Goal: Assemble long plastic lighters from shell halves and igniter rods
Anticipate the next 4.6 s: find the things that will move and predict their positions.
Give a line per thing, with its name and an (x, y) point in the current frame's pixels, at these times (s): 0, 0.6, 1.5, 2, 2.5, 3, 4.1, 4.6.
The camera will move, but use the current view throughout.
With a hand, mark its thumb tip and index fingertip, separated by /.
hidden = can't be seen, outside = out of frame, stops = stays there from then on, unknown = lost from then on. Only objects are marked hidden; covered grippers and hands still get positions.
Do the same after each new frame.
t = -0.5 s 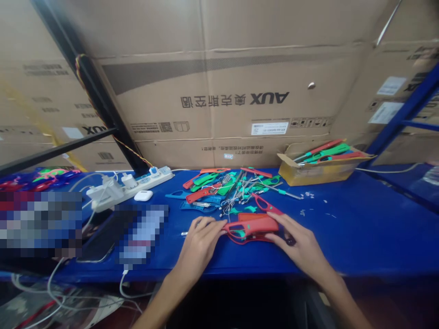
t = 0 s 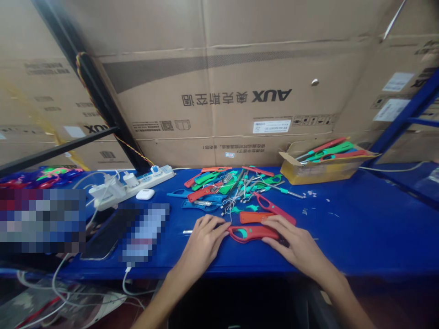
small green collar: hidden hidden hidden hidden hidden (209, 231) (232, 236) (229, 231)
small dark-handled screwdriver: (285, 241) (284, 242) hidden hidden hidden hidden (292, 251) (290, 247)
left hand: (227, 230)/(236, 222) (227, 230)/(229, 229) (230, 233)/(235, 226) (228, 235)/(237, 231) (226, 237)/(227, 219) (209, 234)/(211, 233) (227, 236)/(236, 230) (228, 231)/(233, 228)
right hand: (266, 236)/(261, 225) (265, 237)/(260, 229) (271, 237)/(258, 229) (269, 239)/(259, 229) (266, 243)/(262, 228) (265, 242)/(263, 226) (267, 249)/(261, 233) (265, 244)/(262, 227)

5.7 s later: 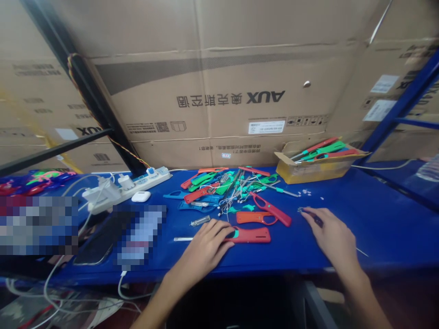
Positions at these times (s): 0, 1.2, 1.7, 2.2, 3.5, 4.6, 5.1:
small dark-handled screwdriver: (319, 222) (317, 221) (316, 220) (315, 220) (290, 233) hidden hidden
right hand: (306, 210)/(304, 210) (305, 214)/(303, 215) (301, 213)/(302, 214) (303, 212)/(301, 214) (279, 225)/(274, 226) (269, 226)/(261, 225) (263, 224)/(259, 226)

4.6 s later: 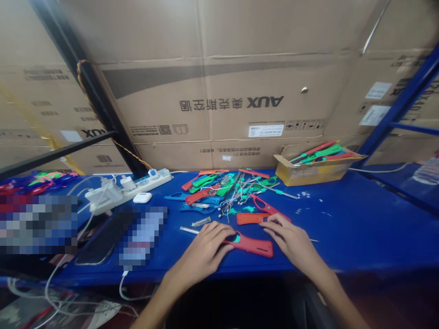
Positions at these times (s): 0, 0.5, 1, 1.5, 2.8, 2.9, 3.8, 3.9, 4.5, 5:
right hand: (269, 227)/(261, 226) (263, 225)/(259, 228) (270, 223)/(262, 222) (272, 225)/(262, 224) (270, 227)/(269, 232) (270, 226)/(269, 231) (269, 228)/(267, 230) (270, 228)/(265, 228) (275, 228)/(267, 229) (272, 234)/(265, 234)

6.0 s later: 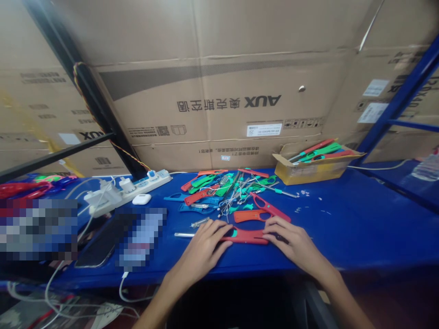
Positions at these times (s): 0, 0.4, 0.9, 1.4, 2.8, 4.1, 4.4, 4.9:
small dark-handled screwdriver: hidden (295, 236) (307, 226) (293, 222) (288, 220) (287, 221) (287, 222) (279, 216)
left hand: (231, 242)/(235, 228) (230, 242)/(235, 228) (232, 243)/(236, 229) (232, 243)/(238, 235) stops
right hand: (267, 234)/(264, 235) (283, 229)/(274, 222) (290, 218)/(291, 214) (286, 222)/(295, 205) (281, 223)/(286, 205) (280, 223)/(287, 204) (281, 223)/(284, 203) (271, 221)/(271, 202)

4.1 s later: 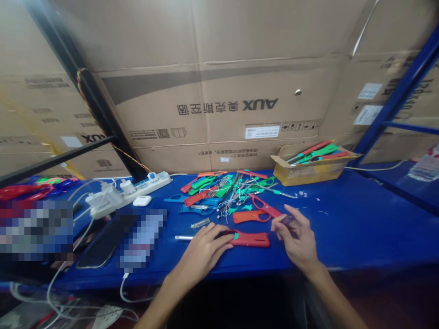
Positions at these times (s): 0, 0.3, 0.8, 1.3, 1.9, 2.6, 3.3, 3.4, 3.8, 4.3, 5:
small dark-handled screwdriver: (285, 221) (285, 222) (277, 216) stops
right hand: (278, 223)/(285, 204) (279, 224)/(282, 204) (270, 221)/(269, 203) (271, 217)/(273, 201) (276, 221)/(274, 204) (282, 220)/(277, 203) (283, 220)/(277, 205) (283, 220)/(278, 205) (277, 220)/(278, 203) stops

